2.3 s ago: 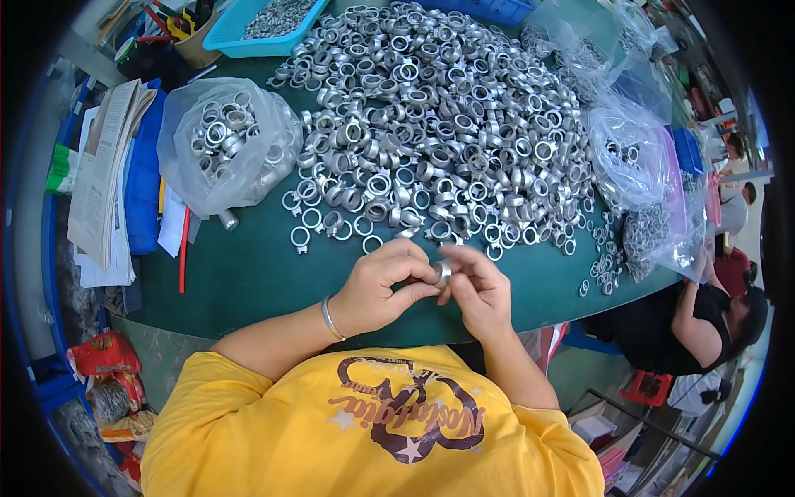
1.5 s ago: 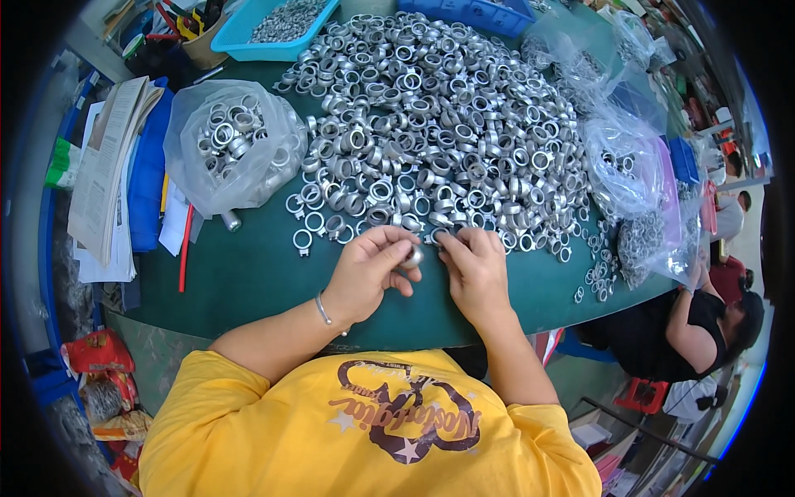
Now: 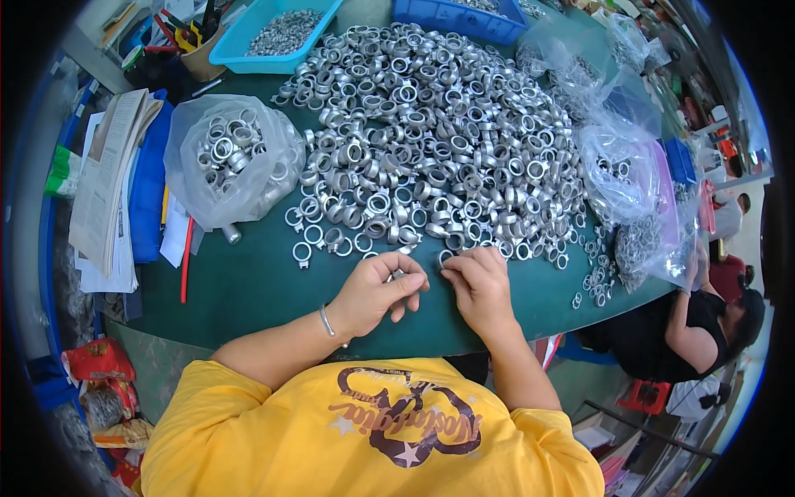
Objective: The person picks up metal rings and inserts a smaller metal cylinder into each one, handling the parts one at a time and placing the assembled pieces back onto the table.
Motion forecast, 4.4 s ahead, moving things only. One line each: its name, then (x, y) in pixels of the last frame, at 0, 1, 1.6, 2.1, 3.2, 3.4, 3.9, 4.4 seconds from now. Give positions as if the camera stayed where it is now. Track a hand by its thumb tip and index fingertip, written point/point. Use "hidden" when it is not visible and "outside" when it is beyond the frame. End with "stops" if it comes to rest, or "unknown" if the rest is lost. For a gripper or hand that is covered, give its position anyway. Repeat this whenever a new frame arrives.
silver metal ring: (397, 275) (397, 296) hidden hidden hidden hidden hidden hidden
silver metal ring: (447, 258) (438, 285) (425, 293) (237, 140) hidden hidden hidden hidden
silver metal ring: hidden hidden hidden (448, 249) (426, 255) (427, 256) (428, 257) (390, 284)
left hand: (419, 275)/(423, 279) (427, 303)/(428, 291) (414, 265)/(427, 274) (240, 144)/(236, 133) (411, 262)/(416, 249) (410, 261)/(416, 247) (411, 266)/(416, 245) (407, 246)/(423, 251)
right hand: (450, 273)/(451, 264) (440, 299)/(462, 280) (441, 269)/(448, 262) (455, 245)/(456, 233) (436, 263)/(444, 249) (433, 265)/(443, 253) (434, 262)/(434, 246) (428, 265)/(433, 251)

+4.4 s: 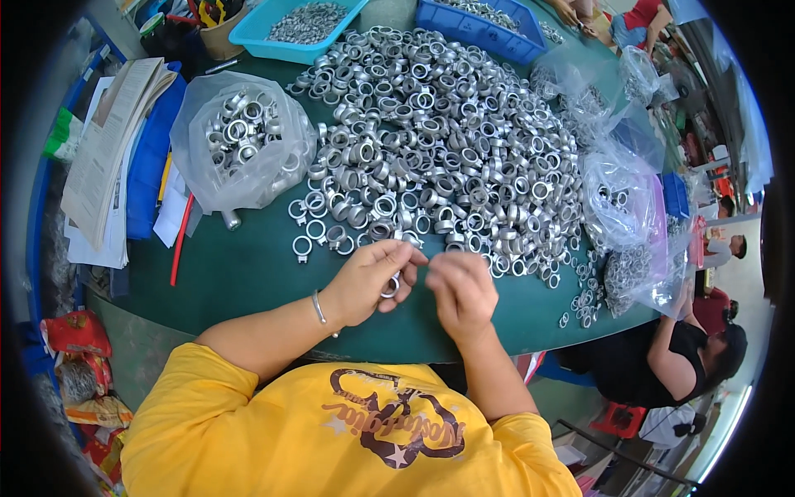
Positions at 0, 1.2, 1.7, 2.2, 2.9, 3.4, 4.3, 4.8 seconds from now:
silver metal ring: (389, 287) (395, 286) (383, 274) (382, 267) (384, 272) (387, 284) hidden hidden
silver metal ring: hidden hidden hidden (555, 238) (430, 266) (437, 275) hidden hidden
left hand: (410, 251)/(424, 258) (427, 293)/(429, 288) (413, 283)/(414, 263) (411, 269)/(412, 259) (418, 279)/(419, 268) (422, 289)/(425, 280) (346, 206)/(352, 198) (247, 123)/(253, 95)
right hand: (428, 272)/(436, 259) (464, 264)/(442, 258) (488, 261)/(505, 252) (539, 221)/(542, 214) (428, 279)/(434, 271) (429, 291)/(440, 264) (437, 276)/(442, 262) (425, 270)/(428, 260)

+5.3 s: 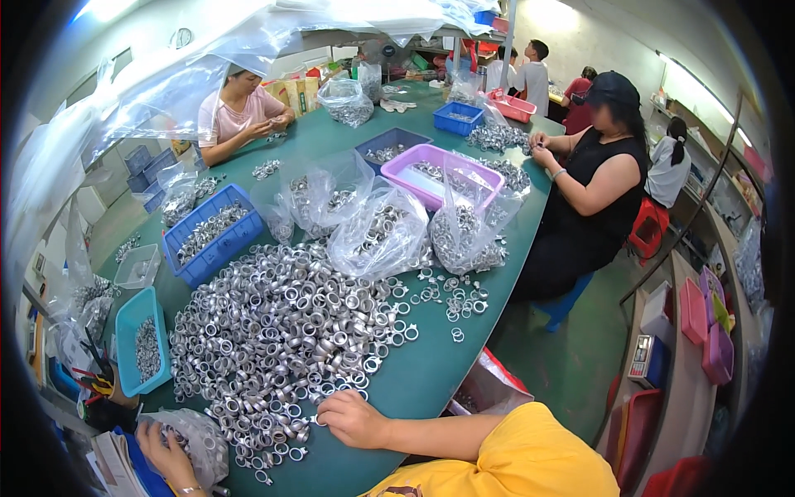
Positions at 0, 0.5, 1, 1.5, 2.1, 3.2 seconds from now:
left hand: (163, 437)/(153, 429) (239, 414)/(216, 400) (271, 409)/(257, 399) (300, 388)/(290, 375) (236, 395)/(237, 391) (307, 391)/(300, 365)
right hand: (331, 425)/(322, 421) (330, 421)/(318, 413) (325, 448)/(308, 405) (330, 435)/(311, 399) (331, 441)/(311, 409) (319, 447)/(298, 405)

